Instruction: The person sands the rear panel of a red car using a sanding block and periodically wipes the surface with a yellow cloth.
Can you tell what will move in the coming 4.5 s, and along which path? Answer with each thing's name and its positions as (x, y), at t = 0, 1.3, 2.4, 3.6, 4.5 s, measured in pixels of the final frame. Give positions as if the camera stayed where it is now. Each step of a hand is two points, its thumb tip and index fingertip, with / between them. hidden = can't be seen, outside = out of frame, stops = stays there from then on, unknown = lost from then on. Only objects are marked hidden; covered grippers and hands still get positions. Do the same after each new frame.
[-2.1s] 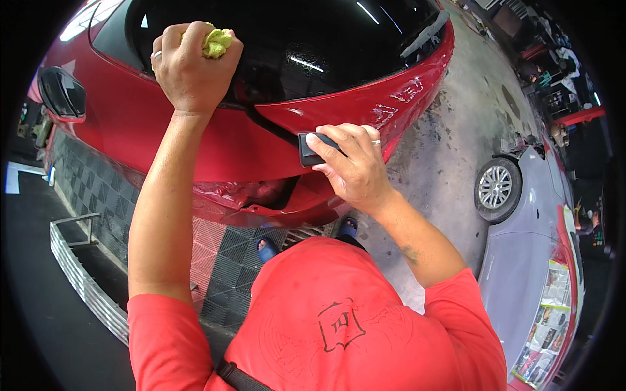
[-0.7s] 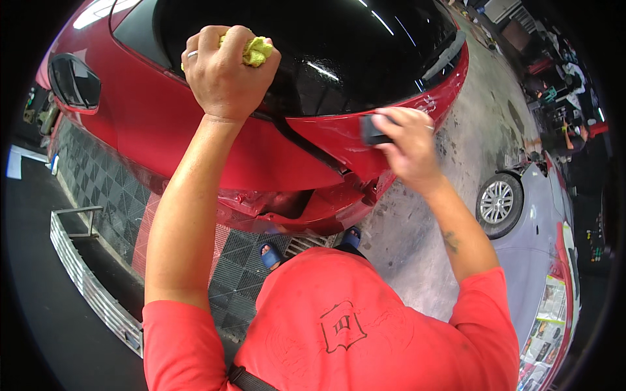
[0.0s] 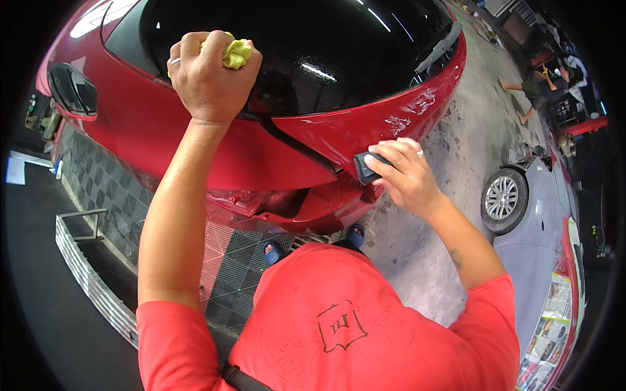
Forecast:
black sanding block: (372, 167) (299, 136) (362, 151) (439, 173) (429, 170)
yellow cloth: (233, 53) (244, 53) (213, 59) (410, 104) (256, 56)
left hand: (246, 46)/(231, 44) (252, 47)/(237, 45) (231, 47)/(213, 48) (427, 140)/(429, 136) (266, 46)/(249, 49)
right hand: (368, 178)/(360, 156) (309, 158)/(294, 131) (355, 156)/(377, 133) (450, 162)/(438, 159) (453, 143)/(415, 147)

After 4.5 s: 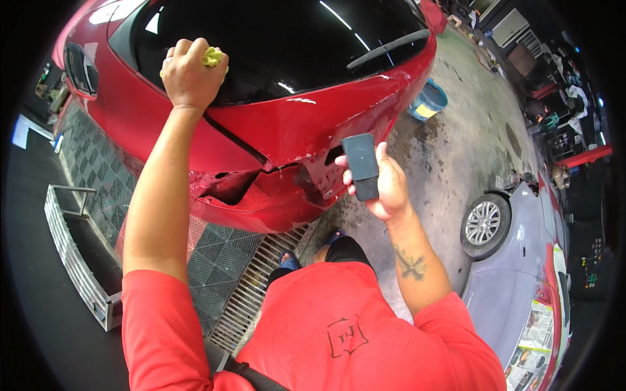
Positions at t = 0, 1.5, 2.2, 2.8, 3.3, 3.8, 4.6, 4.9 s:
black sanding block: (362, 166) (275, 116) (358, 100) (255, 115) (266, 123) (334, 131) (292, 166) (289, 170)
right hand: (390, 139)/(349, 144) (294, 121)/(273, 106) (357, 112)/(342, 89) (273, 123)/(253, 104) (291, 122)/(269, 111) (335, 138)/(314, 125) (309, 175)/(289, 158) (307, 178)/(287, 162)

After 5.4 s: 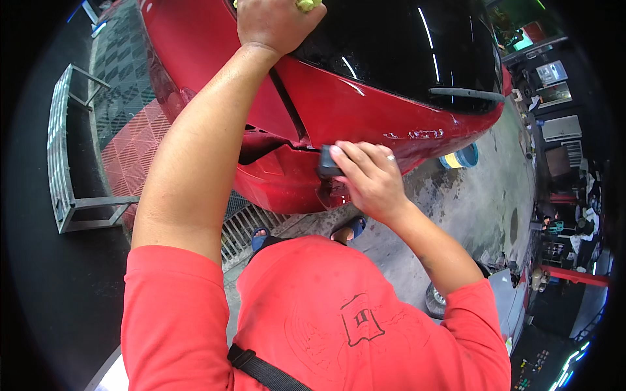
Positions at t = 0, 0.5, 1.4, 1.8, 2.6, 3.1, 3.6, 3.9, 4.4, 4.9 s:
black sanding block: (335, 161) (355, 165) (304, 75) (366, 134) (418, 192) (402, 199) (455, 151) (451, 142) (473, 129) (473, 131)
yellow cloth: (305, 5) (309, 5) (312, 3) (280, 5) (301, 111) (463, 121) (424, 128) (447, 120) (462, 121) (462, 122)
left hand: outside outside (303, 6)/outside (296, 0)/outside (320, 99)/(316, 92) (461, 122)/(467, 119) (427, 126)/(430, 125) (448, 120)/(452, 118) (459, 121)/(467, 121) (455, 121)/(465, 124)
right hand: (336, 174)/(328, 147) (357, 180)/(351, 151) (314, 98)/(293, 77) (375, 142)/(374, 125) (417, 187)/(426, 192) (402, 197)/(405, 194) (455, 148)/(460, 150) (444, 139)/(461, 145) (468, 128)/(480, 131) (469, 128)/(481, 128)

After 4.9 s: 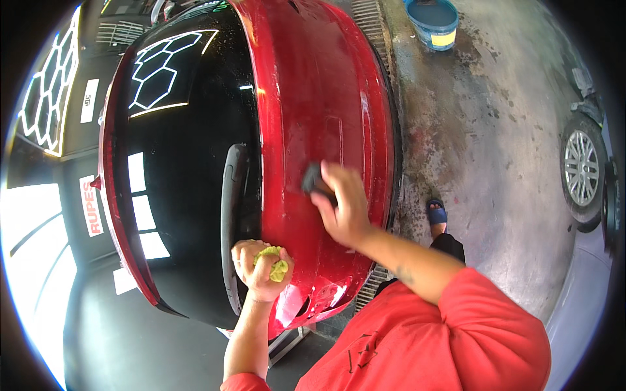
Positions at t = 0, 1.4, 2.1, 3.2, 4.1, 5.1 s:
black sanding block: (317, 182) (287, 148) (316, 119) (312, 223) (291, 194) (317, 162)
right hand: (315, 181)/(321, 150) (296, 161)/(293, 125) (318, 141)/(321, 110) (306, 219)/(304, 197) (297, 206)/(289, 185) (319, 174)/(321, 143)

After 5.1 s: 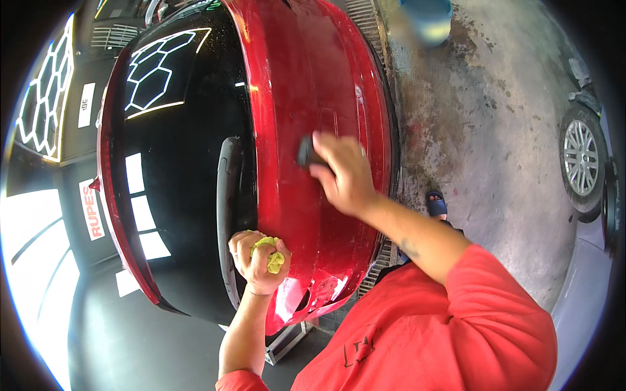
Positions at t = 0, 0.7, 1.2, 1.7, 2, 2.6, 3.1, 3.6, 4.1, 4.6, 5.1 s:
black sanding block: (311, 152) (308, 163) (281, 130) (277, 155) (309, 54) (295, 256) (284, 270) (289, 227) (299, 221) (326, 170) (328, 175)
yellow cloth: (270, 256) (271, 259) (272, 261) (273, 258) (270, 250) (268, 294) (264, 301) (268, 301) (269, 300) stops
left hand: (276, 239)/(272, 248) (277, 243)/(273, 252) (278, 243)/(274, 252) (279, 241)/(275, 248) (275, 232)/(271, 242) (274, 282)/(269, 287) (271, 291)/(267, 297) stops
right hand: (313, 165)/(314, 133) (309, 160)/(312, 129) (279, 136)/(280, 100) (288, 158)/(288, 127) (298, 61)/(311, 42) (299, 259)/(301, 251) (291, 272)/(288, 266) (293, 238)/(295, 225) (298, 232)/(302, 221) (312, 189)/(328, 165) (316, 199)/(332, 175)

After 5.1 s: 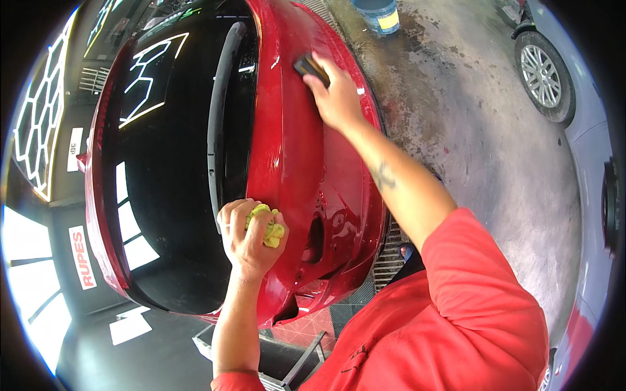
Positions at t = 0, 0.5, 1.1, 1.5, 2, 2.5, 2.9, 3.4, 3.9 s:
black sanding block: (312, 69) (307, 81) (344, 72) (354, 88) (386, 144) (339, 190) (308, 190) (298, 206) (287, 232)
yellow cloth: (267, 227) (268, 237) (288, 228) (377, 146) (431, 154) (246, 63) (225, 151) (207, 211) (206, 216)
left hand: (274, 218)/(269, 216) (274, 223)/(270, 220) (286, 210)/(278, 197) (350, 121)/(336, 124) (403, 139)/(379, 153) (336, 191)/(320, 214) (298, 182)/(309, 213) (294, 198)/(300, 224) (281, 213)/(290, 240)
right hand: (306, 97)/(316, 73) (304, 90)/(314, 68) (343, 57)/(334, 65) (343, 74)/(337, 94) (363, 123)/(383, 143) (276, 64)/(254, 94) (252, 127)/(230, 161) (223, 213)/(207, 215) (218, 219)/(206, 219)

